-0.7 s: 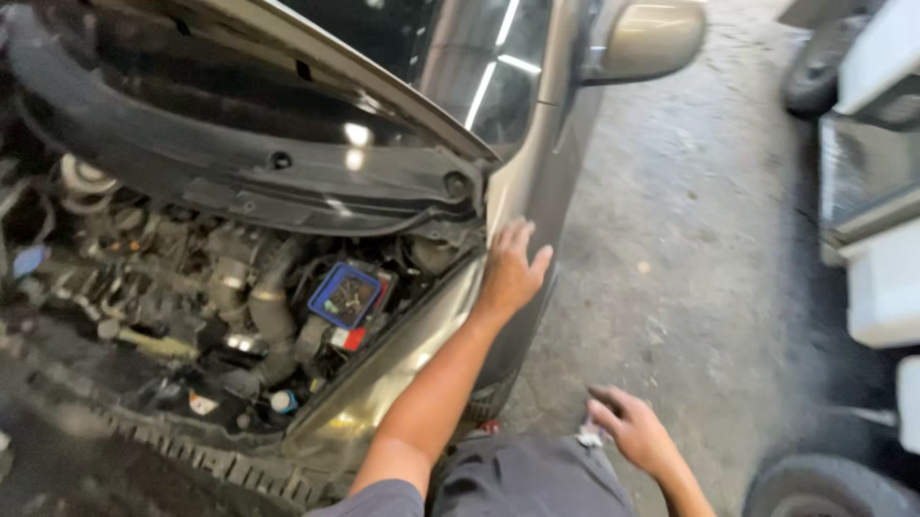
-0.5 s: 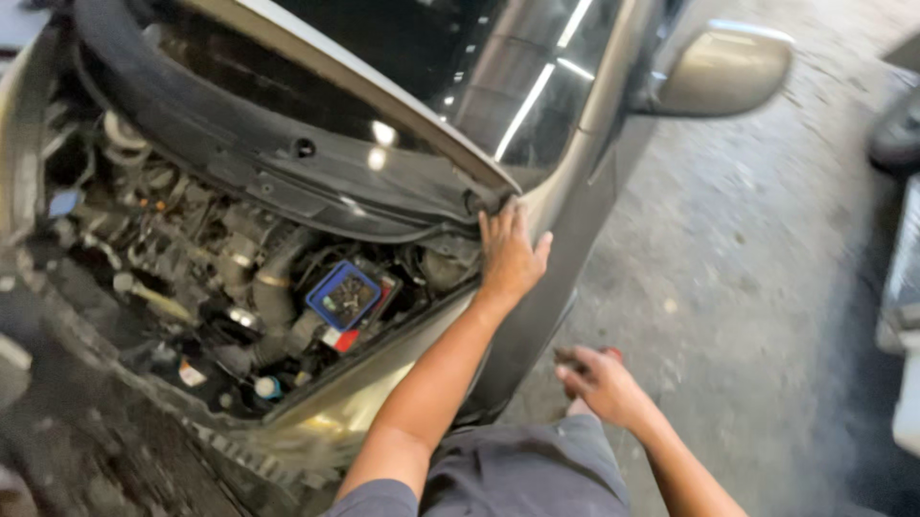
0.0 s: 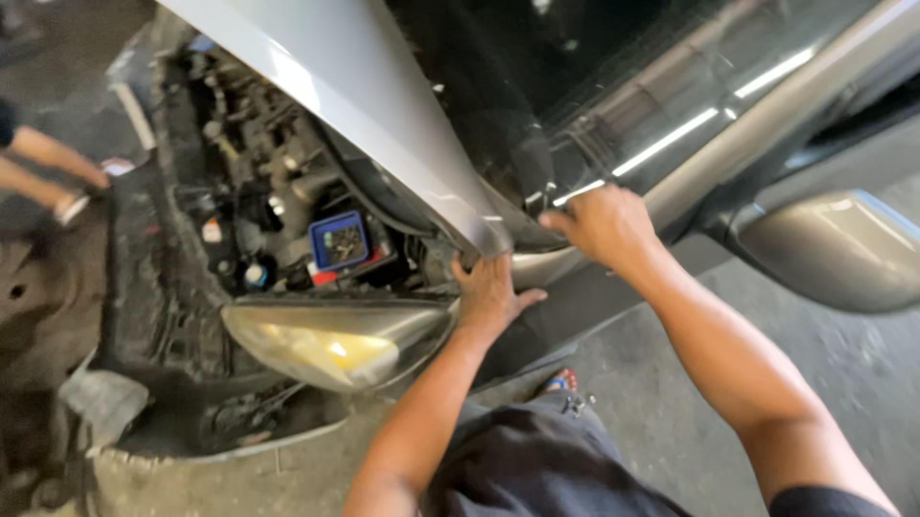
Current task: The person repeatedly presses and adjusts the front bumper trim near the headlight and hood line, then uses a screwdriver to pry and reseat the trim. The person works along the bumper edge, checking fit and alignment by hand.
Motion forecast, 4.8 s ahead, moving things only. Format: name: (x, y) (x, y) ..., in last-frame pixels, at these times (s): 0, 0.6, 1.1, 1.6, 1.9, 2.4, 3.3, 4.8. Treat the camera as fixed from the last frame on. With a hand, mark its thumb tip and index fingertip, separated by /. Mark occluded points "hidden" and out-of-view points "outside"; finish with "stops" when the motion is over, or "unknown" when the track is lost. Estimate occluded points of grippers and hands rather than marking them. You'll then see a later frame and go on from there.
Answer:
left hand: (546, 296)/(509, 240) (548, 292)/(503, 230) (546, 287)/(503, 230) (543, 289)/(523, 252) (550, 286)/(534, 251) (535, 305)/(537, 259) (424, 341)/(420, 317) (217, 123)/(194, 109)
right hand: (549, 223)/(573, 218) (523, 238)/(540, 207) (530, 237)/(562, 227) (554, 281)/(550, 242) (558, 278)/(553, 247) (552, 253)/(556, 247) (489, 365)/(489, 327) (437, 267)/(445, 293)

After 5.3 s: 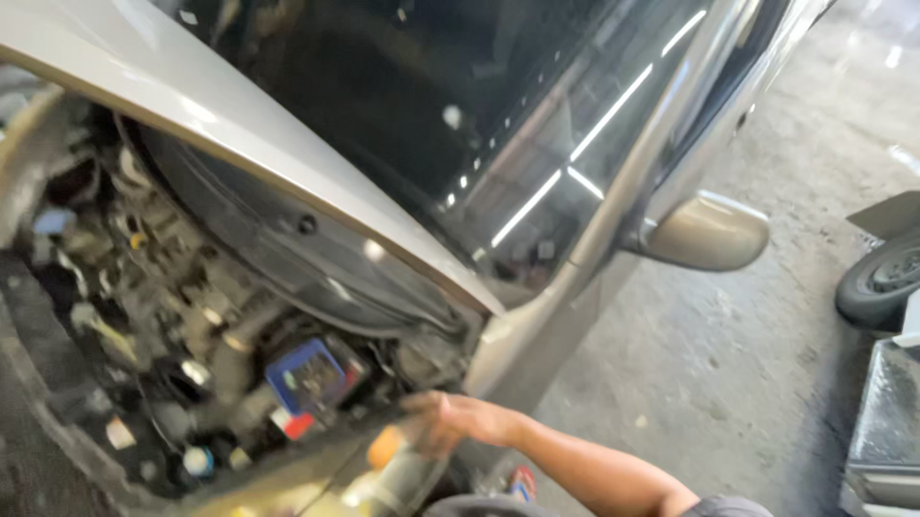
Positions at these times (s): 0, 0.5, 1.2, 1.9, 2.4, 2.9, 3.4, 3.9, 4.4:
orange and black screwdriver: (385, 447) (602, 380) (632, 316) (536, 282) (568, 295) (629, 326) (607, 316) (620, 330) (599, 332)
left hand: (306, 459)/(311, 442) (526, 410)/(528, 399) (535, 316)/(520, 298) (556, 306)/(526, 296) (552, 311)/(527, 303) (551, 312)/(523, 304) (552, 309)/(523, 303) (553, 309)/(526, 302) (558, 338)/(531, 323)
right hand: (445, 406)/(408, 408) (673, 374)/(628, 354) (646, 324)/(663, 317) (571, 254)/(579, 256) (599, 285)/(600, 279) (688, 311)/(680, 300) (661, 297)/(654, 290) (663, 303)/(644, 296) (582, 287)/(577, 286)

